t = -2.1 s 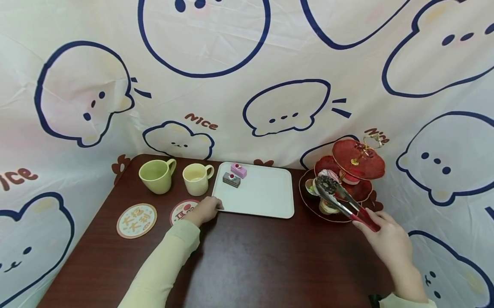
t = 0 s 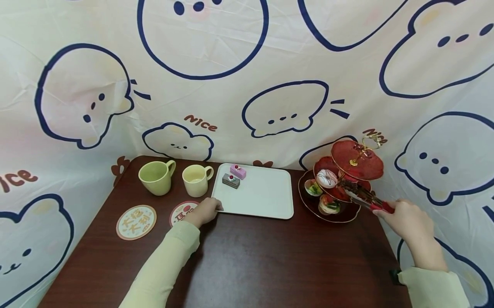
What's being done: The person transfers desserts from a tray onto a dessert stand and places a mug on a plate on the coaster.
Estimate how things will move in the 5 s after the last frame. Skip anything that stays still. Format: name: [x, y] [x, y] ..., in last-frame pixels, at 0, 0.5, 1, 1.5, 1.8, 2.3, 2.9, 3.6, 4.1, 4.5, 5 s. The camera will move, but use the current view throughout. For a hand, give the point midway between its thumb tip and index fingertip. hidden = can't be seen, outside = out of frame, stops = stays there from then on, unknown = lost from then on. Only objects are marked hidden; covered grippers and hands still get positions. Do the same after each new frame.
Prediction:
metal tongs with red handles: [370, 200] [371, 201] [372, 203] [374, 206] [373, 207] [358, 209] [332, 199] [280, 189] [263, 190] [255, 189] [250, 189]
right hand: [376, 208] [378, 209] [381, 210] [383, 214] [381, 216] [369, 218] [338, 206] [286, 196] [269, 197] [261, 195] [255, 193]

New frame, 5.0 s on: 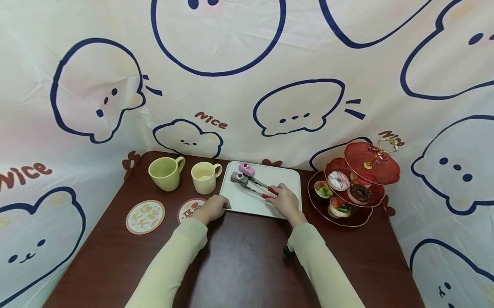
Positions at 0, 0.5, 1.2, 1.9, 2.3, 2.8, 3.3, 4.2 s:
metal tongs with red handles: [259, 188] [255, 187] [252, 186] [255, 185] [263, 182] [273, 181] [285, 179] [330, 177]
gray-brown cake slice with cherry: [239, 179] [239, 179] [239, 180] [242, 178] [249, 173] [258, 171] [270, 168] [315, 161]
right hand: [263, 193] [258, 194] [257, 194] [260, 191] [269, 188] [280, 187] [294, 187] [343, 188]

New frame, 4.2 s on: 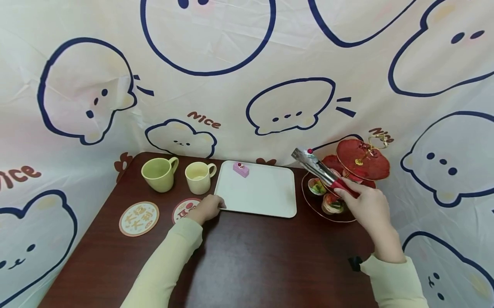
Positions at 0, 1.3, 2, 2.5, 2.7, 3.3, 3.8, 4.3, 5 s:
metal tongs with red handles: [323, 174] [376, 175] [375, 174] [379, 176] [379, 176] [377, 176] [343, 179] [310, 181] [277, 186]
gray-brown cake slice with cherry: [307, 158] [359, 156] [356, 158] stops
right hand: [335, 185] [383, 186] [384, 186] [387, 186] [389, 187] [385, 187] [350, 187] [317, 188] [285, 192]

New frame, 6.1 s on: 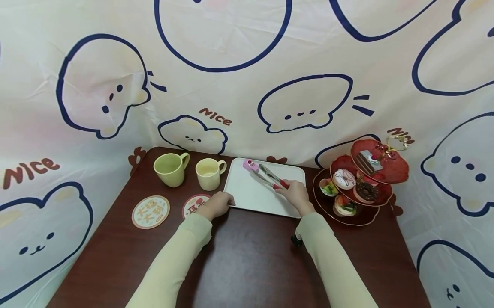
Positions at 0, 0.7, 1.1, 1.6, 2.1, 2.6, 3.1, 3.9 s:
metal tongs with red handles: [270, 178] [265, 175] [266, 176] [276, 176] [286, 180] [298, 185] [312, 190] [338, 193]
pink cake slice with cherry: [251, 166] [251, 167] [252, 167] [259, 166] [268, 169] [279, 173] [292, 176] [312, 174]
right hand: [274, 185] [269, 181] [271, 182] [279, 182] [290, 186] [305, 192] [320, 199] [349, 202]

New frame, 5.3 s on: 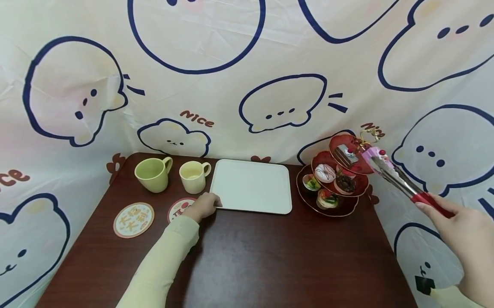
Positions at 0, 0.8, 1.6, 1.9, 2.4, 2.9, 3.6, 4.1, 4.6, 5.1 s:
metal tongs with red handles: [407, 186] [399, 172] [384, 165] [384, 166] [388, 168] [400, 175] [401, 180] [382, 183] [347, 185] [303, 179]
pink cake slice with cherry: [376, 158] [372, 151] [361, 151] stops
right hand: [423, 198] [411, 185] [394, 177] [394, 178] [398, 182] [409, 184] [415, 192] [399, 199] [356, 196] [312, 188]

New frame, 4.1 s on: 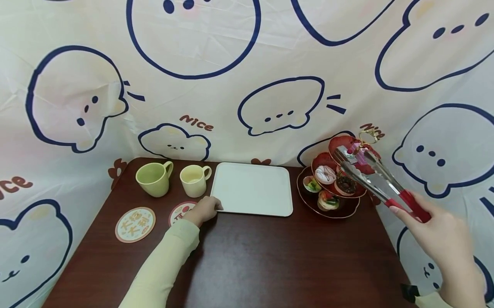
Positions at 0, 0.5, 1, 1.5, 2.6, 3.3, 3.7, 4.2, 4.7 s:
metal tongs with red handles: [381, 184] [346, 186] [303, 181] [276, 186] [257, 188] [258, 190] [261, 191] stops
left hand: [212, 212] [212, 213] [212, 212] [212, 212] [212, 212] [212, 213] [213, 214] [212, 210] [193, 205]
right hand: [399, 200] [356, 197] [312, 189] [282, 193] [263, 195] [267, 198] [274, 201] [279, 206] [276, 202]

